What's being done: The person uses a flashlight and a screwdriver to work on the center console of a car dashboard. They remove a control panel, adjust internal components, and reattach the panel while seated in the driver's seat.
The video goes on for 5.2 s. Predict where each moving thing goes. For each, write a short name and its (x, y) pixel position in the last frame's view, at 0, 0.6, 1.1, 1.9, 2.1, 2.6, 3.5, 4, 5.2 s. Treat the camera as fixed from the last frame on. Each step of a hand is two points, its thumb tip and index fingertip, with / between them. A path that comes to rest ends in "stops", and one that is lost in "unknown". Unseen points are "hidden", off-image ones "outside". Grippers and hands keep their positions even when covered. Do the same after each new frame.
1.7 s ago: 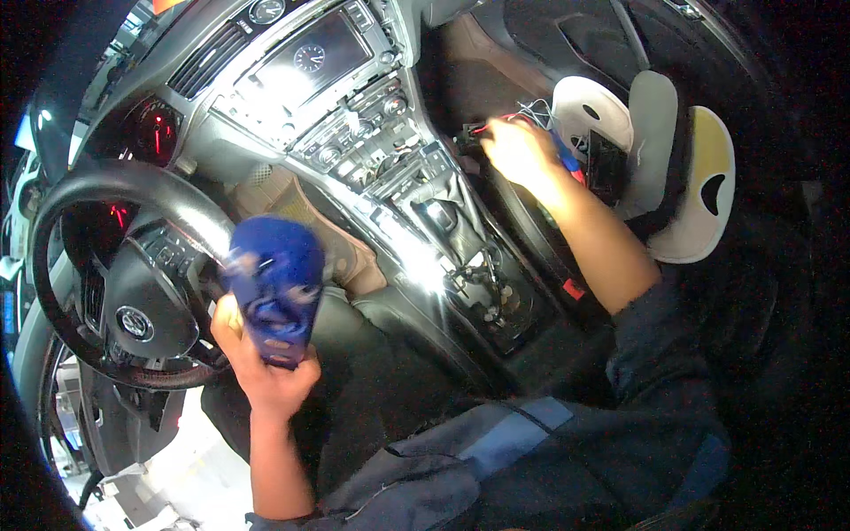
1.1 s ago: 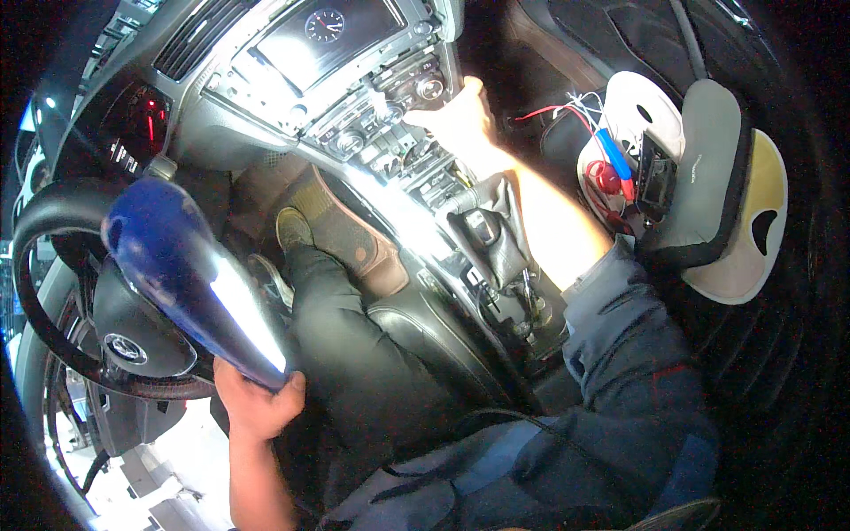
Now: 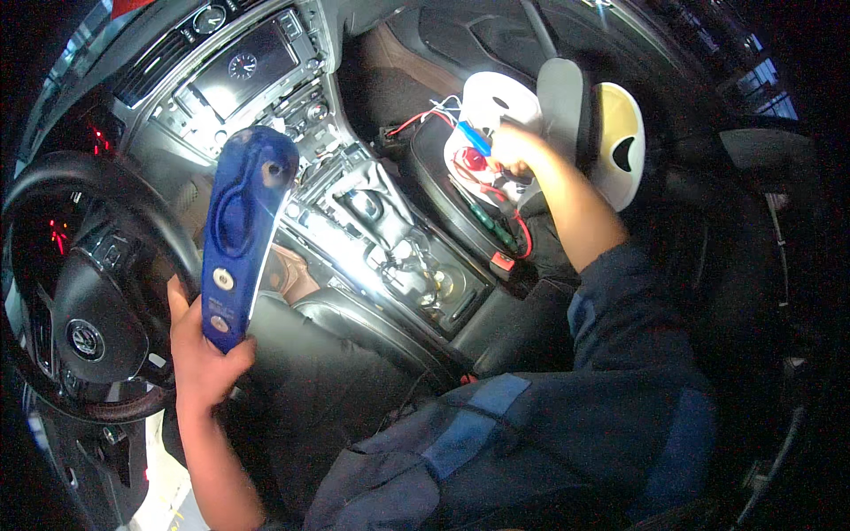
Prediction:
blue handheld work light: (243, 236) (257, 227) (213, 214) (183, 232) (187, 230) (187, 230) (188, 231) (191, 224) (216, 223)
green and black screwdriver: (487, 222) (491, 220) (519, 165) (257, 207) (259, 212) (258, 209) (259, 210) (251, 210) (476, 184)
left hand: (243, 343)/(227, 298) (252, 330)/(232, 287) (239, 324)/(217, 273) (225, 324)/(202, 280) (231, 326)/(206, 283) (232, 327)/(206, 282) (235, 326)/(207, 283) (232, 318)/(208, 281) (240, 323)/(213, 277)
right hand: (491, 163)/(501, 168) (492, 196)/(501, 176) (504, 161)/(523, 157) (265, 202)/(270, 205) (263, 204)/(269, 202) (262, 196)/(270, 209) (263, 201)/(261, 201) (261, 214)/(261, 204) (487, 148)/(488, 142)

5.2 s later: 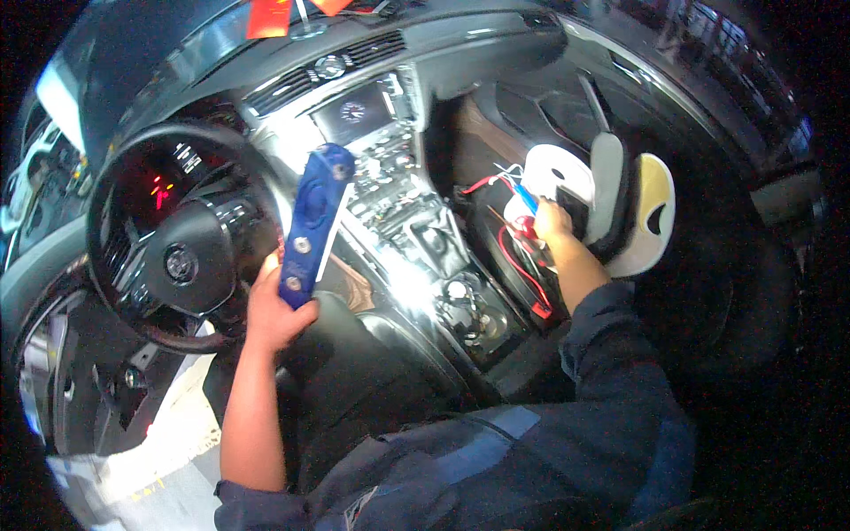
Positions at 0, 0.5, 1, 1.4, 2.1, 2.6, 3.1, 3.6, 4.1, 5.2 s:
blue handheld work light: (315, 223) (323, 221) (313, 215) (301, 220) (276, 216) (276, 219) (274, 222) (278, 223) (287, 225) (285, 227)
green and black screwdriver: (523, 236) (527, 253) stops
red-handled screwdriver: hidden (541, 215) (448, 207) (330, 204) (356, 224) (353, 218) (353, 216) (343, 211) (351, 213) (341, 211)
left hand: (312, 303)/(300, 263) (317, 302)/(303, 260) (313, 297)/(299, 259) (307, 300)/(296, 263) (300, 303)/(287, 266) (299, 303)/(286, 270) (297, 306)/(284, 264) (302, 304)/(289, 270) (305, 305)/(293, 279) (304, 305)/(292, 278)
right hand: (542, 214)/(544, 209) (539, 221)/(545, 220) (528, 182)/(531, 174) (328, 220)/(324, 202) (350, 221)/(351, 220) (349, 218)/(350, 217) (349, 216)/(349, 216) (348, 211)/(339, 219) (347, 212)/(345, 221) (337, 227)/(344, 220)

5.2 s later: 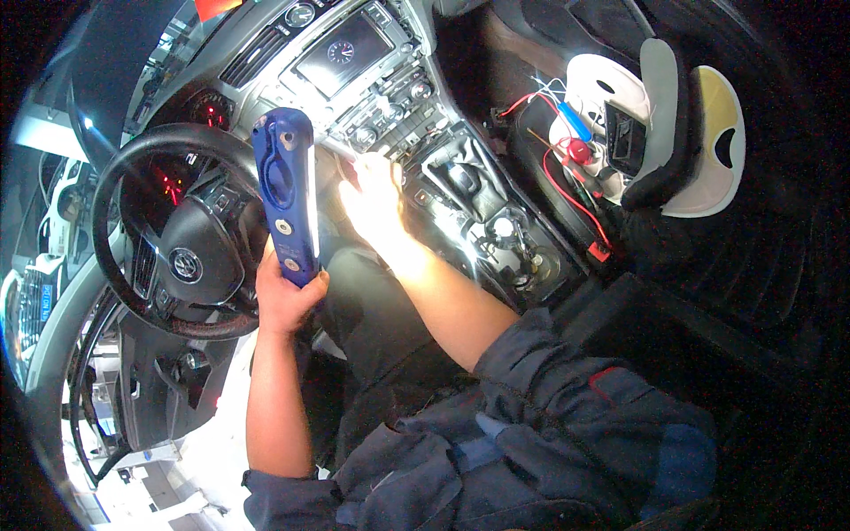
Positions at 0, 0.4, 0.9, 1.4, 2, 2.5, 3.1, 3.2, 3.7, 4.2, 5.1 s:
blue handheld work light: (288, 195) (289, 195) (288, 195) (288, 195) (289, 194) (285, 191) (311, 198) (310, 198) (308, 199) (308, 200) (297, 196)
red-handled screwdriver: (348, 163) (353, 165) (358, 166) (357, 166) (361, 165) (407, 195) (411, 175) (410, 176) (409, 168) (410, 170) (404, 159)
right hand: (355, 177)/(363, 168) (354, 173)/(365, 165) (359, 180)/(366, 163) (363, 179)/(368, 170) (365, 174)/(370, 162) (397, 183)/(403, 183) (401, 160)/(399, 170) (400, 161)/(400, 172) (398, 155)/(395, 169) (397, 161)/(397, 169) (403, 161)/(402, 163)

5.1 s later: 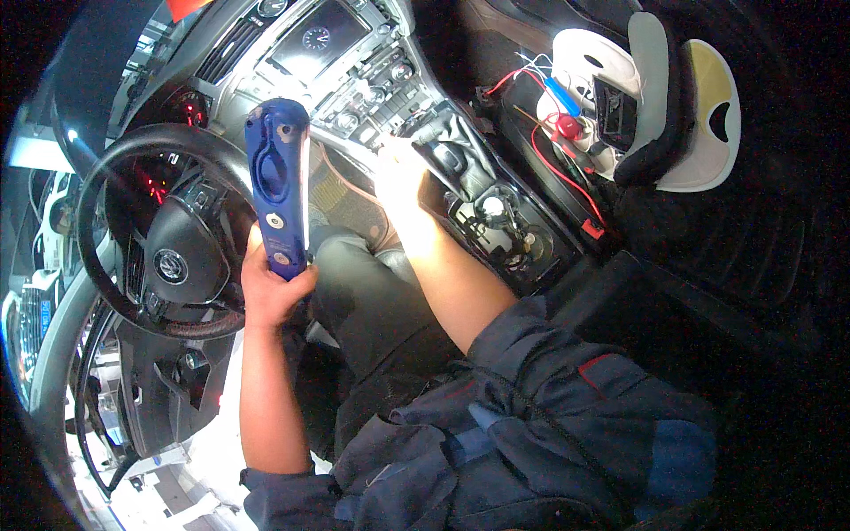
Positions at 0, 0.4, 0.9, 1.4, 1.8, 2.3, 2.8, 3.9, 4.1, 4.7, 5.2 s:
blue handheld work light: (279, 187) (276, 188) (276, 188) (280, 186) (283, 185) (281, 187) (281, 186) (301, 179) (313, 182) (334, 209) (327, 211)
red-handled screwdriver: (388, 142) (390, 143) (389, 142) (387, 139) (393, 144) (382, 143) (382, 141) (359, 95) (408, 37) (437, 50) (444, 53)
left hand: (308, 268)/(297, 242) (309, 269)/(298, 244) (308, 269)/(298, 242) (309, 269)/(298, 243) (309, 267)/(299, 241) (309, 268)/(298, 244) (309, 267)/(298, 241) (317, 263)/(303, 231) (320, 265)/(301, 231) (325, 275)/(302, 248) (319, 274)/(298, 250)
right hand: (387, 144)/(386, 146) (389, 146)/(380, 143) (392, 137)/(382, 140) (380, 146)/(381, 135) (382, 142)/(382, 136) (383, 140)/(374, 135) (384, 141)/(381, 139) (358, 121)/(367, 116) (400, 52)/(416, 49) (432, 49)/(445, 53) (436, 50)/(447, 53)

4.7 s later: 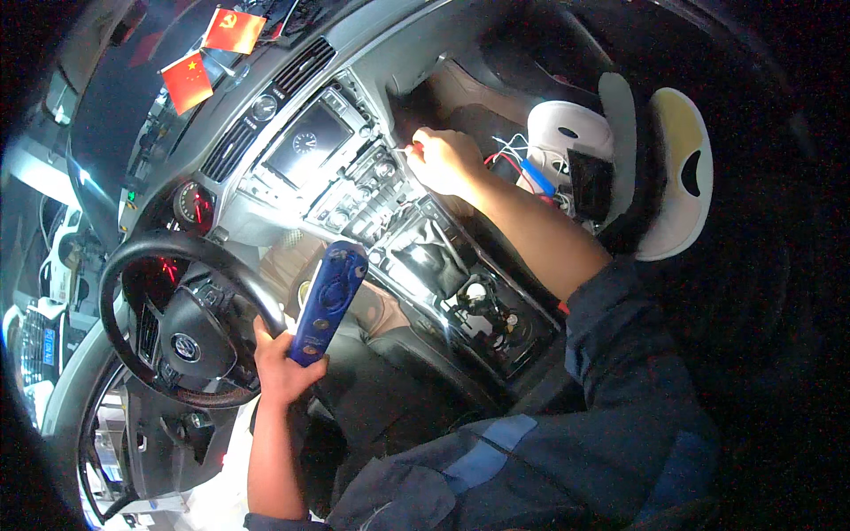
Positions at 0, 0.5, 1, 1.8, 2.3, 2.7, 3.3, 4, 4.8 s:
red-handled screwdriver: (414, 149) (422, 150) (427, 152) (425, 155) (424, 156) (413, 176) (415, 173) (415, 168) (410, 163)
right hand: (409, 150)/(422, 151) (414, 148)/(426, 148) (422, 153)/(431, 151) (433, 161)/(431, 155) (433, 160)/(428, 156) (400, 183)/(410, 197) (414, 186)/(412, 178) (409, 184)/(418, 175) (406, 174)/(419, 165)

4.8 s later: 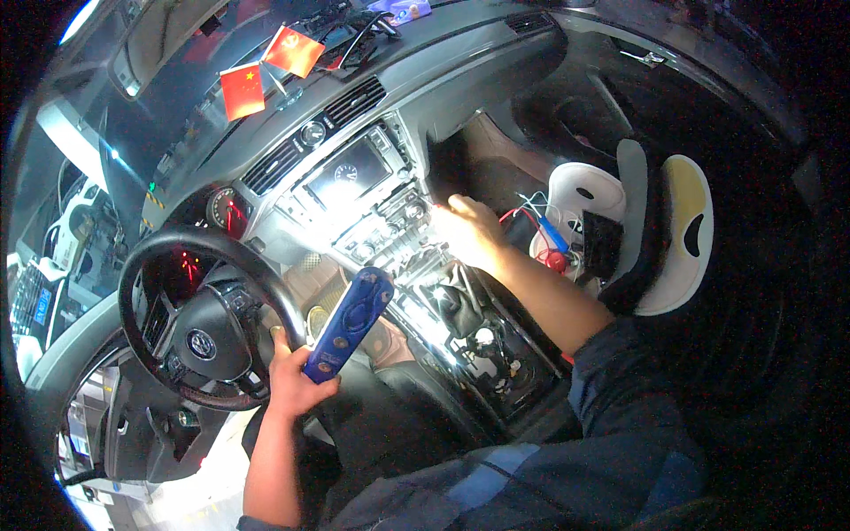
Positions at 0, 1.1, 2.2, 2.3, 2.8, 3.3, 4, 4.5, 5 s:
red-handled screwdriver: (440, 208) (443, 215) (450, 210) (449, 208) (450, 247) (437, 243) stops
right hand: (436, 219)/(448, 211) (441, 231)/(444, 219) (443, 224)/(442, 212) (442, 223)/(444, 211) (450, 252)/(445, 241) (437, 245)/(434, 244) (422, 261)/(420, 244) (434, 254)/(425, 240) (428, 260)/(415, 248)

